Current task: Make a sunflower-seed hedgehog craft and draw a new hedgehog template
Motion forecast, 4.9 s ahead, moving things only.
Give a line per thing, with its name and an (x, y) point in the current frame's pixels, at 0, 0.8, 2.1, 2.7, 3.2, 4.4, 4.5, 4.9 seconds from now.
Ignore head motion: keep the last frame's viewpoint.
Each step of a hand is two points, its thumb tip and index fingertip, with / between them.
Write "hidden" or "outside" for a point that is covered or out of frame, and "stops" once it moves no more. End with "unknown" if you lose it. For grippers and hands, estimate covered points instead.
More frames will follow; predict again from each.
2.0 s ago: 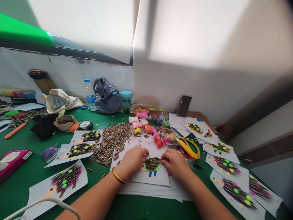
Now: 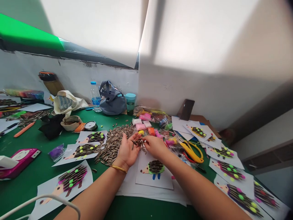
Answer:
single sunflower seed: hidden (150, 142) (150, 150) (149, 148) (149, 148) (152, 146) (151, 146) (149, 146)
left hand: (126, 133)/(138, 132) (149, 145)/(150, 144) (153, 147)/(151, 149) (148, 152)/(149, 155) (148, 150)/(148, 154) (151, 149)/(153, 149) (151, 149)/(153, 149) (150, 147)/(148, 146)
right hand: (146, 143)/(142, 142) (151, 143)/(149, 143) (151, 150)/(148, 145) (151, 150)/(150, 152) (151, 150)/(149, 150) (155, 148)/(152, 149) (154, 148)/(151, 149) (151, 150)/(149, 144)

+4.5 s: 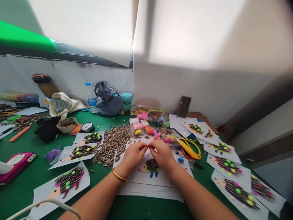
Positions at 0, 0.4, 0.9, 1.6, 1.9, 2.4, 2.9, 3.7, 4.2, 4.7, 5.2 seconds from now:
single sunflower seed: (148, 145) (146, 145) (150, 149) (160, 168) (159, 168) (158, 169) (158, 169) hidden hidden hidden hidden
left hand: (148, 148)/(150, 148) (147, 146)/(145, 145) (151, 147)/(148, 150) (142, 154)/(147, 155) (143, 155)/(147, 157) (143, 156)/(147, 157) (143, 156)/(147, 157) (137, 148)/(140, 149) (133, 146)/(135, 147) (130, 142)/(133, 142) (135, 146)/(136, 149)
right hand: (151, 147)/(148, 148) (148, 149)/(146, 143) (152, 149)/(149, 149) (164, 169)/(162, 171) (163, 169)/(161, 170) (161, 169)/(160, 170) (161, 168)/(160, 171) (171, 167)/(159, 157) (170, 169)/(158, 160) (170, 167)/(160, 155) (169, 168)/(158, 155)

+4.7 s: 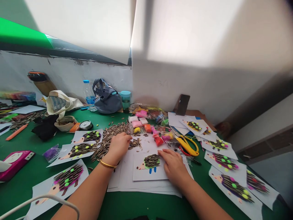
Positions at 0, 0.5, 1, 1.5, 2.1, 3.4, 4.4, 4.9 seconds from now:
single sunflower seed: hidden hidden (151, 148) (158, 158) (158, 161) hidden hidden hidden
left hand: (129, 140)/(132, 140) (134, 143)/(134, 146) (149, 150)/(152, 147) (157, 159)/(155, 159) (142, 153)/(147, 153) (137, 148)/(141, 148) (135, 143)/(140, 140) (135, 142)/(136, 143)
right hand: (168, 164)/(158, 152) (167, 164)/(157, 153) (160, 161)/(157, 153) (160, 159)/(158, 159) (162, 160)/(160, 159) (164, 157)/(160, 157) (165, 155)/(163, 155) (164, 155)/(161, 155)

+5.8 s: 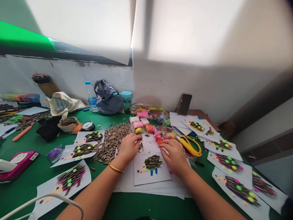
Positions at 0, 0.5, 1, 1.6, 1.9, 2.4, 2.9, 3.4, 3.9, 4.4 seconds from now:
single sunflower seed: (140, 140) (149, 142) (146, 145) (146, 144) (147, 146) (150, 143) (149, 143) (162, 150) (164, 157) (160, 158)
left hand: (140, 141)/(143, 139) (150, 143)/(148, 145) (145, 150)/(143, 152) (145, 147)/(145, 152) (145, 147)/(146, 151) (145, 144)/(145, 141) (146, 144)/(145, 147) (145, 150)/(146, 148) (145, 153)/(148, 154) (146, 153)/(149, 154)
right hand: (162, 149)/(159, 148) (149, 145)/(148, 143) (147, 147)/(146, 146) (148, 146)/(144, 146) (148, 147)/(147, 147) (153, 143)/(149, 142) (151, 144)/(148, 144) (165, 149)/(161, 149) (167, 156)/(165, 157) (164, 158)/(161, 158)

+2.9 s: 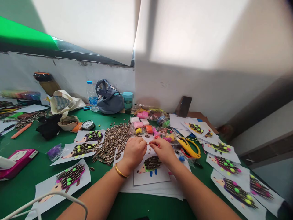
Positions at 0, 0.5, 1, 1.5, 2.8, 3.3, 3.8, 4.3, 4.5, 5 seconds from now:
single sunflower seed: (149, 144) (162, 150) (163, 158) (160, 159) (158, 159) hidden hidden hidden hidden hidden
left hand: (146, 145)/(145, 147) (145, 150)/(146, 148) (145, 154)/(148, 155) (145, 153)/(149, 155) (145, 154)/(149, 156) stops
right hand: (151, 144)/(148, 145) (165, 150)/(161, 150) (167, 157)/(164, 158) (164, 159)/(161, 159) (162, 159)/(159, 161) (163, 159)/(161, 159) (161, 160)/(160, 161) (168, 158)/(164, 158) (164, 162)/(160, 160) (162, 163)/(160, 164)

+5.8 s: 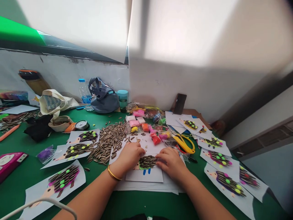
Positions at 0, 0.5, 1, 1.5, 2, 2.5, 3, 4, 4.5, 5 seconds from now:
peach clay ball: hidden hidden (166, 151) (166, 151) (166, 151) (166, 151) (169, 144) (167, 156) stops
left hand: (141, 153)/(145, 155) (141, 153)/(144, 155) (137, 145)/(141, 145) (136, 149)/(136, 150) (148, 152)/(144, 140) (143, 135)/(142, 136) (137, 138)/(135, 143) unknown
right hand: (158, 162)/(155, 158) (158, 163)/(157, 160) (159, 171)/(157, 173) (162, 179)/(159, 181) (162, 178)/(160, 181) (170, 159)/(164, 157) (172, 146)/(171, 143) (133, 169)/(128, 154) (170, 135)/(164, 130) (155, 117)/(154, 115)

